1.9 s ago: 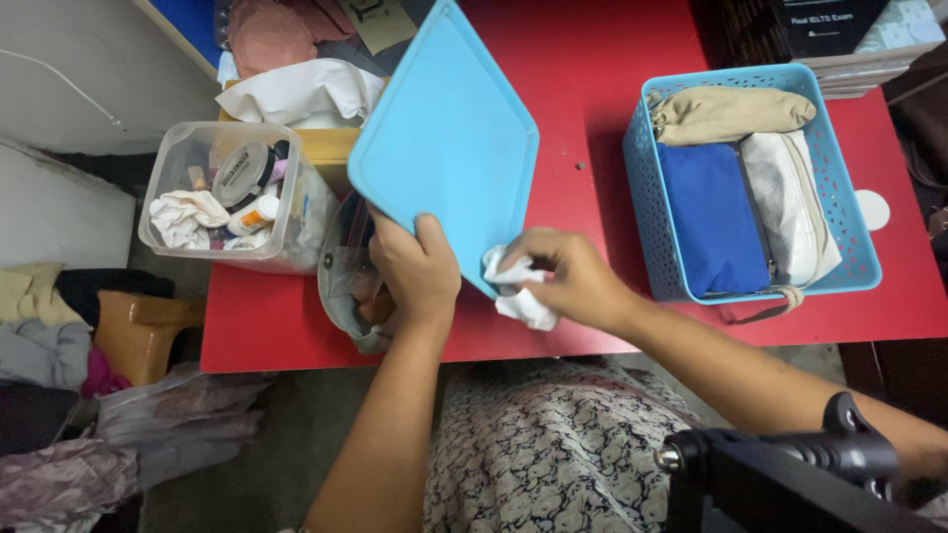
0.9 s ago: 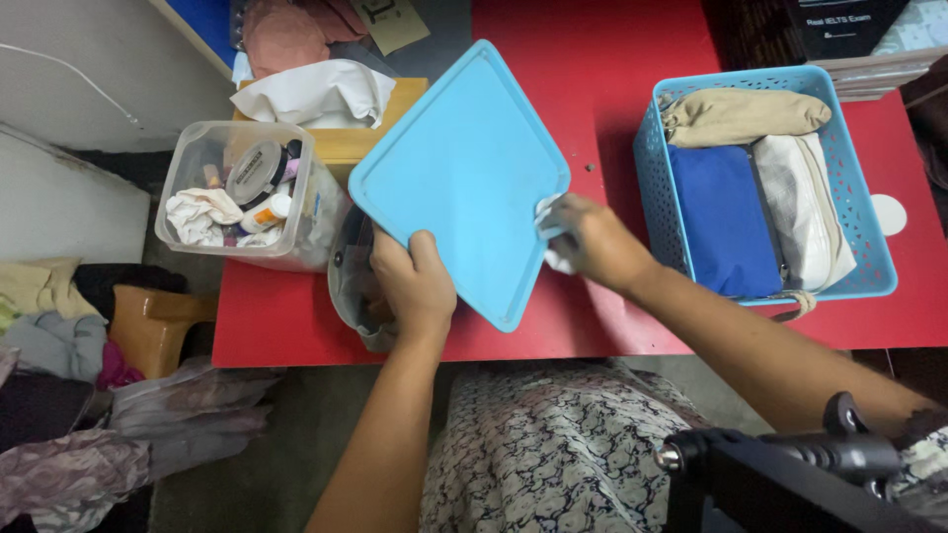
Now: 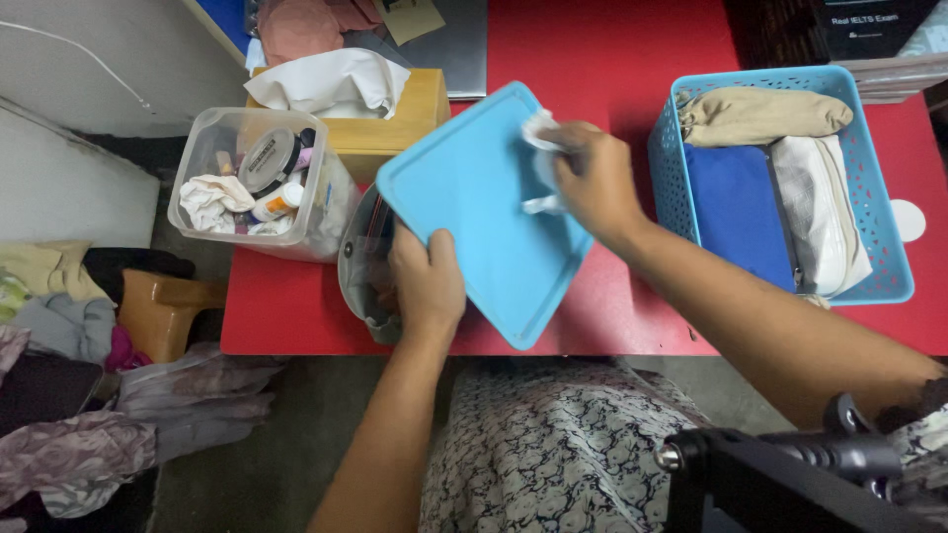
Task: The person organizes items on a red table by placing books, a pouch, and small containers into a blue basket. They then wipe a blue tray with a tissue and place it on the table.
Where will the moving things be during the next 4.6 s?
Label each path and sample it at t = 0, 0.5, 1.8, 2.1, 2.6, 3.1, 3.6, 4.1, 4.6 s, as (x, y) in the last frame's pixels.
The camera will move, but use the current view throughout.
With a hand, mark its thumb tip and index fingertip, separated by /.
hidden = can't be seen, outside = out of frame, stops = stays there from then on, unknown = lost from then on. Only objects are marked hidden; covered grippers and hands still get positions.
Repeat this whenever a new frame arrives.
light blue tray-like lid: (495, 207) (512, 211) (513, 213) (516, 214) (509, 221) (511, 239) (511, 226) (514, 227) (503, 213)
crumpled white tissue: (544, 151) (453, 133) (441, 180) (451, 173) (490, 145) (505, 111) (501, 82) (579, 125) (599, 158)
left hand: (436, 231)/(430, 197) (454, 242)/(436, 194) (453, 243)/(434, 195) (460, 246)/(445, 202) (449, 255)/(438, 208) (457, 259)/(448, 214) (449, 260)/(437, 216) (444, 262)/(438, 218) (441, 255)/(429, 208)
right hand: (563, 154)/(539, 126) (481, 206)/(431, 158) (472, 218)/(435, 192) (473, 208)/(446, 184) (503, 169)/(478, 147) (523, 146)/(495, 111) (521, 152)/(477, 100) (581, 127)/(582, 82) (595, 156)/(600, 139)

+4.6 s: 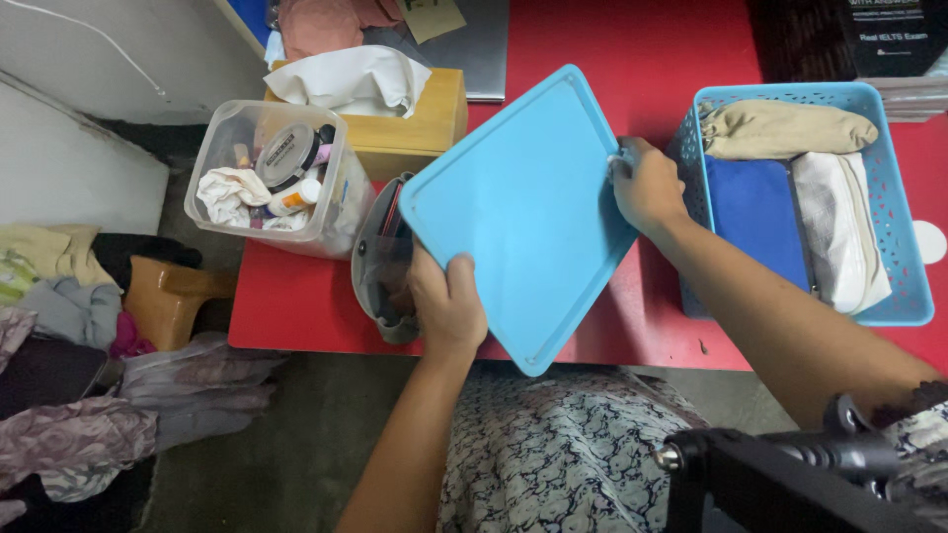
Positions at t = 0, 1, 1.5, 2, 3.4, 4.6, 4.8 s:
light blue tray-like lid: (524, 216) (532, 198) (524, 179) (550, 193) (515, 140) (561, 165) (585, 135)
crumpled white tissue: (619, 163) (618, 215) (564, 294) (626, 272) (628, 227) (681, 279) (734, 238)
left hand: (459, 256)/(449, 208) (478, 253)/(460, 209) (480, 234)/(455, 201) (471, 193)/(481, 214) (487, 204)/(494, 204) (476, 190)/(492, 193) (486, 182)/(508, 180)
right hand: (616, 161)/(622, 143) (611, 208)/(616, 212) (561, 283)/(557, 289) (615, 261)/(610, 265) (625, 218)/(618, 223) (677, 228)/(666, 236) (704, 211)/(713, 212)

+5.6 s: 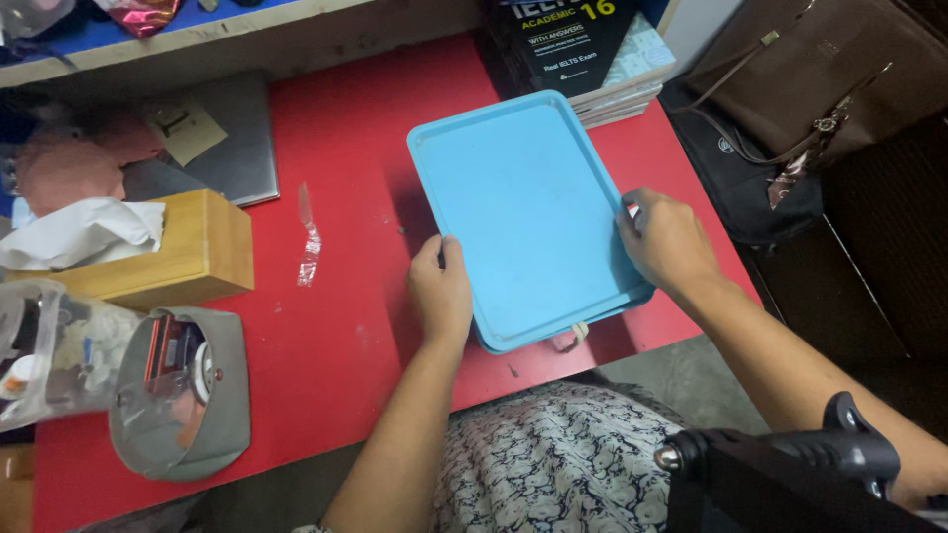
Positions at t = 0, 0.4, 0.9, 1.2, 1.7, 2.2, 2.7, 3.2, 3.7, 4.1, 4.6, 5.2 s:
light blue tray-like lid: (524, 219) (535, 226) (537, 226) (529, 241) stops
crumpled white tissue: (635, 216) (635, 221) (638, 222) (597, 199) (348, 273) (287, 313) (303, 319) (294, 318) (327, 315) stops
gray-green makeup pouch: (181, 392) (181, 392) (181, 392) (181, 392) (181, 392) (159, 379) (178, 370) (185, 359) (254, 274) (395, 183) (472, 167) (508, 165)
left hand: (449, 239)/(454, 248) (451, 243)/(436, 221) (451, 240)/(440, 225) (395, 240)/(398, 234) (288, 306)/(288, 307) (213, 369)/(124, 374) (235, 382)/(138, 361) (229, 377)/(140, 351) (275, 296)/(168, 243) (402, 243)/(353, 148) (495, 203)/(516, 161) (529, 216)/(555, 175)
right hand: (621, 220)/(631, 206) (626, 234)/(627, 210) (624, 229)/(632, 198) (576, 211)/(586, 181) (344, 280)/(344, 259) (291, 321)/(293, 299) (331, 322)/(312, 286) (325, 316)/(319, 282) (325, 261)/(340, 240) (452, 175)/(446, 177) (540, 203)/(543, 171) (565, 200)/(574, 171)

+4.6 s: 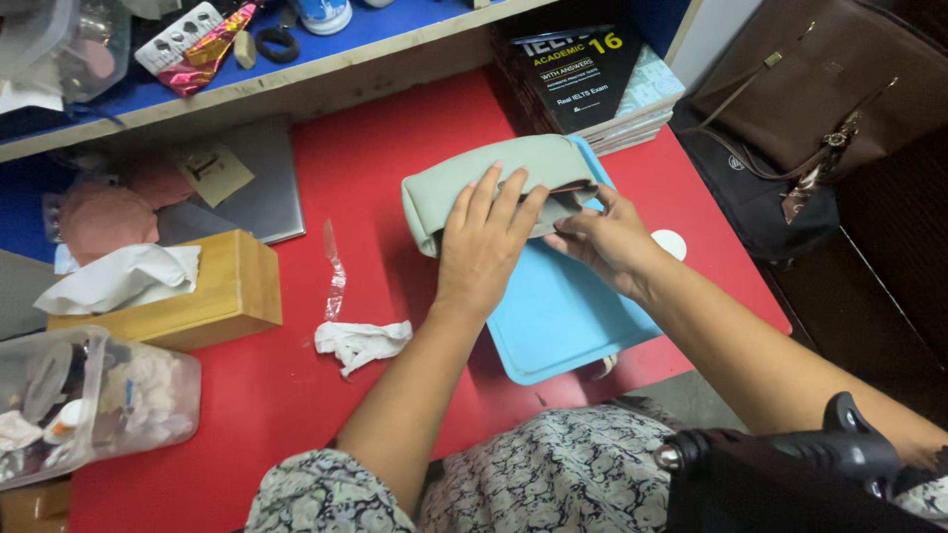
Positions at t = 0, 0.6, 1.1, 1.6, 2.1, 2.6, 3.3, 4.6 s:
gray-green makeup pouch: (496, 190) (530, 186) (528, 182) (520, 182) stops
small jar with plain white lid: (668, 246) (668, 246) (664, 243) (661, 240) (653, 245) (656, 245) (676, 201) (497, 258)
left hand: (520, 224)/(540, 183) (553, 235)/(578, 194) (554, 244)/(584, 196) (597, 257)/(593, 251) (585, 256)/(575, 258) (558, 250)/(544, 228) (569, 258)/(561, 243) (518, 282)/(476, 254)
right hand: (563, 222)/(564, 191) (587, 217)/(595, 189) (639, 210)/(636, 182) (655, 246)/(672, 220) (638, 279)/(648, 219) (638, 268)/(654, 211) (654, 213)/(698, 182) (640, 209)/(645, 198)

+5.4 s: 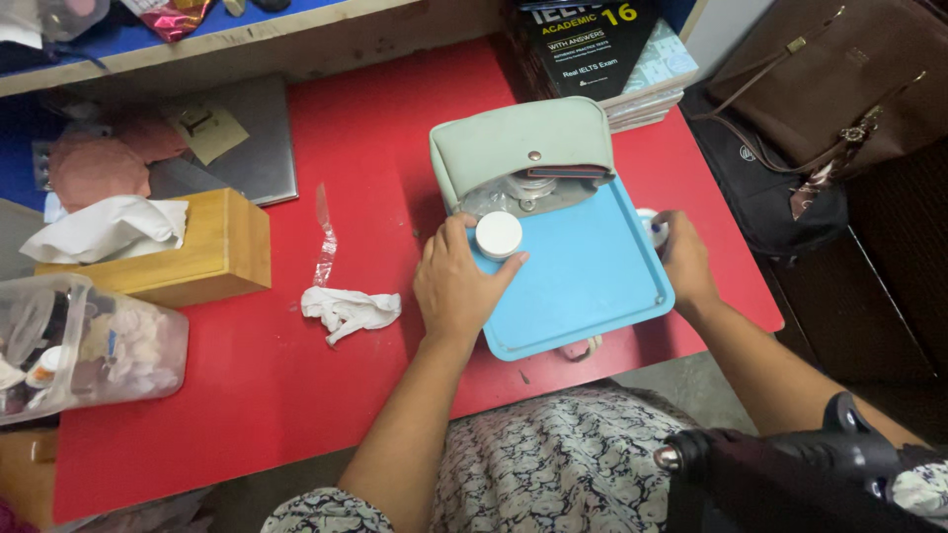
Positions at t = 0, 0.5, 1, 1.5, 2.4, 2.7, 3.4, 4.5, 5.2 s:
light blue tray-like lid: (554, 249) (554, 249) (554, 249) (554, 249) (556, 260) (591, 268) (647, 236) (681, 214) (681, 214)
blue perforated basket: hidden hidden hidden hidden (555, 275) (588, 281) (637, 251) (650, 228) (650, 228)
small jar with plain white lid: (498, 235) (494, 237) (494, 235) (601, 207) stops
white cream jar with blue logo: (652, 228) (590, 183) (545, 236) (660, 202) stops
left hand: (523, 258)/(469, 226) (515, 259)/(467, 224) (514, 259)/(471, 223) (443, 232)/(432, 235) (461, 247)/(456, 245) (496, 252)/(491, 257) (554, 216)/(545, 221) (439, 256)/(435, 262) (320, 268)/(294, 252)
right hand: (636, 252)/(658, 226) (574, 214)/(615, 171) (543, 271)/(554, 217) (635, 213)/(649, 187) (626, 213)/(633, 218) (663, 217)/(671, 223) (722, 190)/(727, 198) (584, 143)/(575, 139) (417, 251)/(414, 247)

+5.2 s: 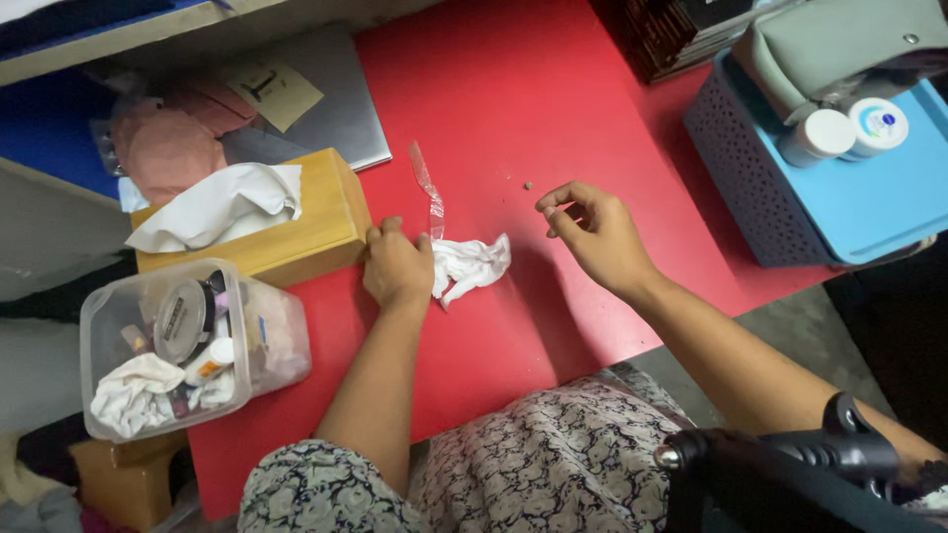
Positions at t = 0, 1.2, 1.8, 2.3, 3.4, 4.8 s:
crumpled white tissue: (468, 265) (468, 265) (468, 265) (468, 265) (461, 256) (392, 255)
clear plastic strip: (431, 194) (428, 198) (476, 199) (399, 226) (57, 368) (41, 335)
left hand: (424, 237)/(395, 222) (435, 226)/(420, 209) (464, 185)/(465, 195) (395, 205)/(403, 211) (146, 352)/(128, 358) (413, 300)/(370, 219)
right hand: (553, 213)/(546, 210) (563, 219)/(554, 218) (498, 209)/(496, 149) (412, 233)/(417, 220) (409, 294)/(392, 284) (412, 219)/(408, 227)

